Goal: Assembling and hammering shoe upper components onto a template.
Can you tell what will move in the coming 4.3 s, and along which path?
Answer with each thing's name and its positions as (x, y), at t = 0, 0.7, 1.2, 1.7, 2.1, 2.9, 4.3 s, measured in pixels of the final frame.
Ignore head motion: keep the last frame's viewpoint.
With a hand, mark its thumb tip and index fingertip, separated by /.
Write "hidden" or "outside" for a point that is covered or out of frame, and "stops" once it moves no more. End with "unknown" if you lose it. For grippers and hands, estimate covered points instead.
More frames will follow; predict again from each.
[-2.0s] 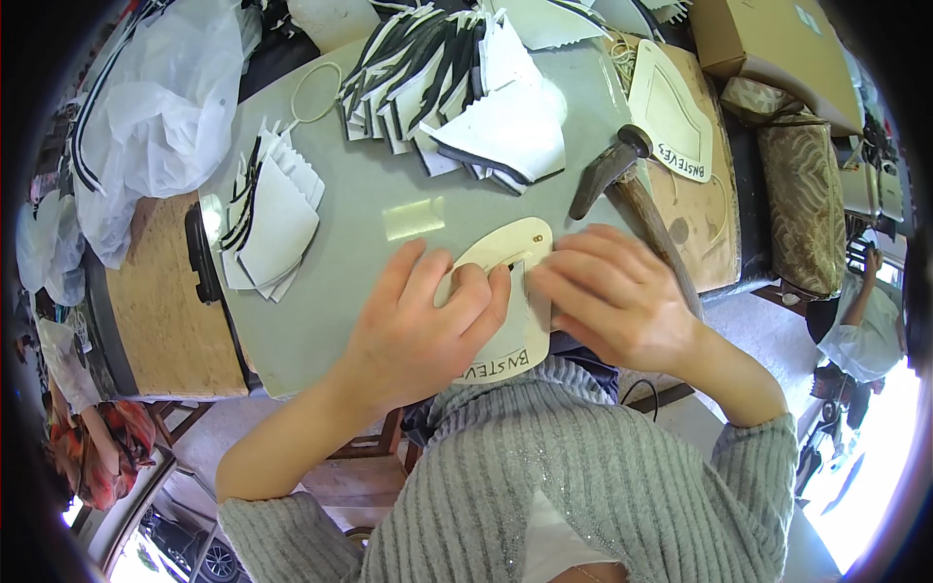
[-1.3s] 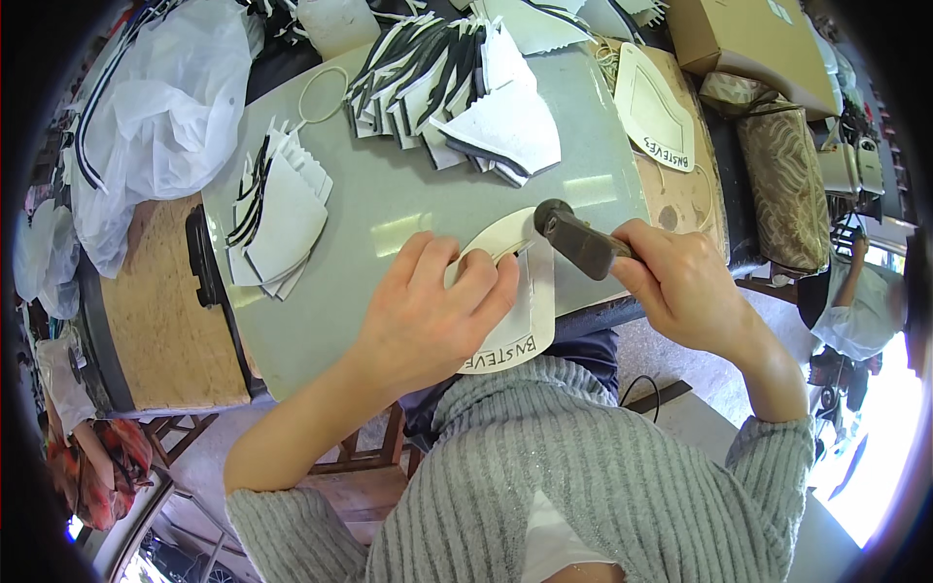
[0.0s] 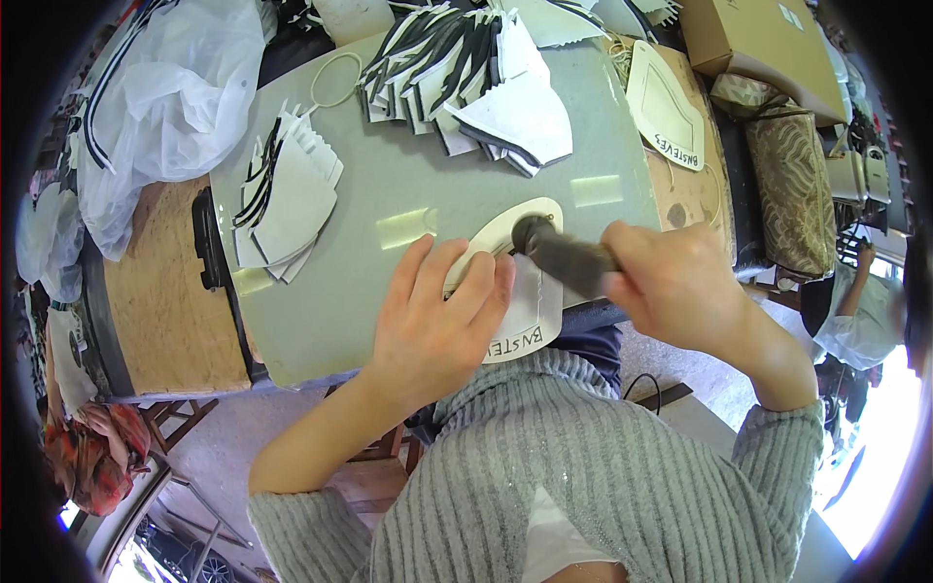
hammer with wooden handle: (595, 261) (580, 271) (582, 264) (570, 268) (579, 265) (559, 279) (622, 316)
cream template marked BNSTEVE3: (522, 289) (517, 293) (515, 292) (511, 295) (507, 293) stops
white shoe upper piece with black trim: (523, 296) (518, 301) (516, 302) (510, 304) (510, 301) (501, 310) (495, 304)
left hand: (483, 304)/(499, 264) (476, 309)/(489, 270) (479, 308)/(486, 279) (477, 310)/(484, 281) (470, 309)/(478, 282) (461, 313)/(465, 290) (414, 344)/(402, 327)
right hand: (582, 282)/(624, 267) (566, 289)/(609, 278) (571, 288)/(615, 277) (561, 288)/(601, 276) (568, 287)/(609, 278) (554, 299)/(595, 283) (592, 331)/(626, 316)

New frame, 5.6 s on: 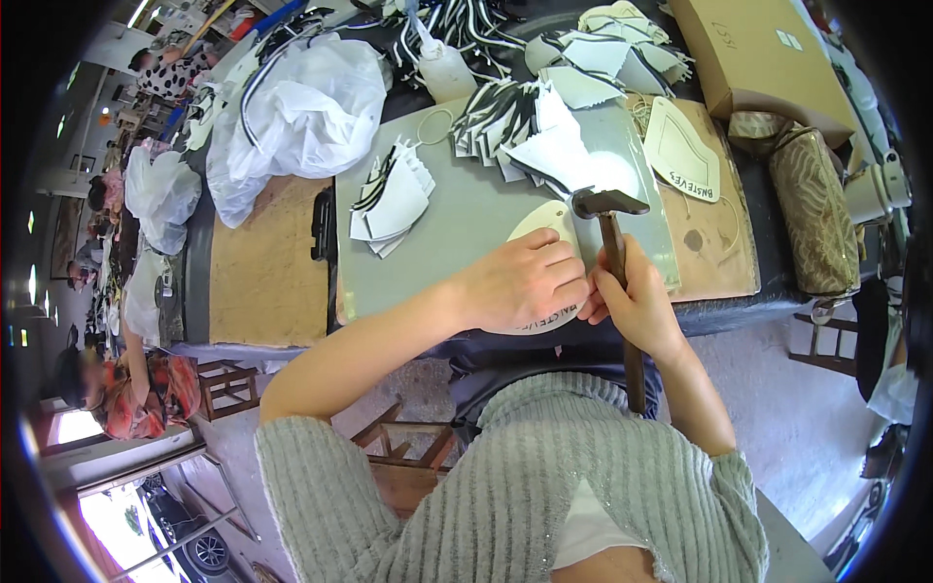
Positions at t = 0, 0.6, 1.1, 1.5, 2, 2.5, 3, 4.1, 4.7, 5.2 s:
hammer with wooden handle: (614, 251) (595, 239) (670, 226) (667, 230) (624, 240) (620, 241) (618, 240) (591, 265) stops
white shoe upper piece with black trim: hidden (535, 303) (461, 242) (409, 201) stops
white shoe upper piece with black trim: (554, 154) (554, 154) (554, 154) (546, 150) (531, 255) (539, 273) (535, 278) (538, 281) (532, 283) (531, 284)
left hand: (558, 297)/(568, 288) (527, 272)/(526, 269) (493, 174)/(494, 143) (520, 156)/(510, 139) (521, 243)/(522, 219) (527, 277)/(529, 217) (526, 281)/(526, 217) (527, 284)/(521, 233) (505, 290)/(490, 244) (502, 292)/(493, 253)
right hand: (601, 270)/(602, 266) (560, 255)/(582, 243) (644, 216)/(646, 215) (644, 223)/(642, 223) (598, 248)/(599, 247) (598, 242)/(599, 247) (597, 244)/(594, 247) (580, 283)/(574, 268) (577, 297)/(567, 263) (577, 295)/(569, 270)

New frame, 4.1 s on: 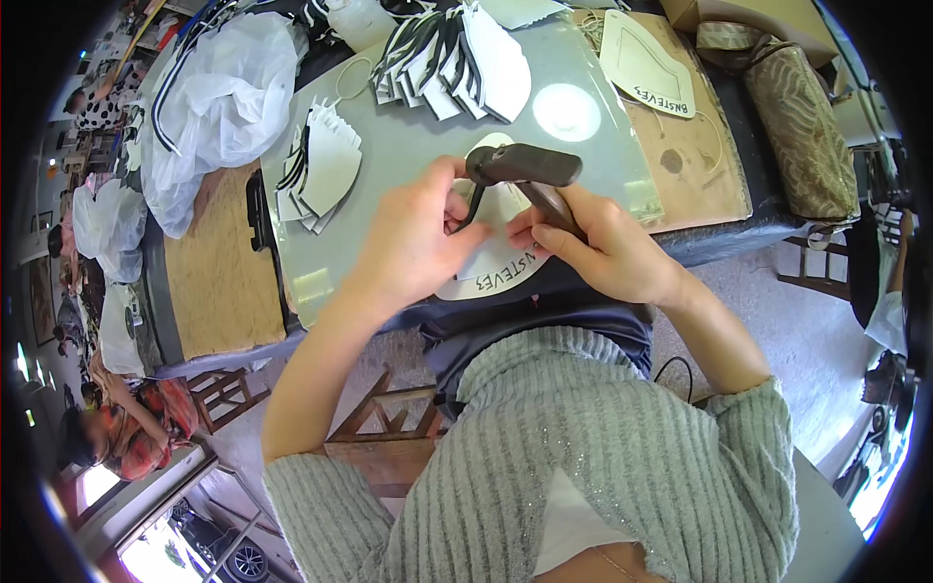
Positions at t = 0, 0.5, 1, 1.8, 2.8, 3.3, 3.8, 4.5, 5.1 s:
hammer with wooden handle: (551, 204) (551, 213) (549, 210) (609, 170) (576, 196) (588, 177) (568, 184) (565, 171) (581, 170)
cream template marked BNSTEVE3: (493, 227) (487, 228) (487, 228) (499, 220) (509, 219) stops
white shoe upper piece with black trim: (493, 230) (487, 234) (485, 235) (512, 220) (515, 236) (523, 237) (524, 241) (520, 236) (519, 234)
left hand: (480, 235)/(465, 178) (456, 247)/(432, 197) (453, 249)/(435, 207) (521, 318)/(522, 257) (493, 211)/(495, 191) (496, 225)/(499, 201) (497, 223)/(499, 196) (496, 222)/(496, 201) (488, 230)/(494, 205)
right hand: (540, 226)/(531, 209) (539, 243)/(522, 205) (539, 241)/(526, 212) (588, 196)/(618, 184) (578, 216)/(615, 200) (576, 195)/(618, 182) (571, 196)/(610, 176) (569, 184)/(608, 169) (566, 193)/(608, 179)

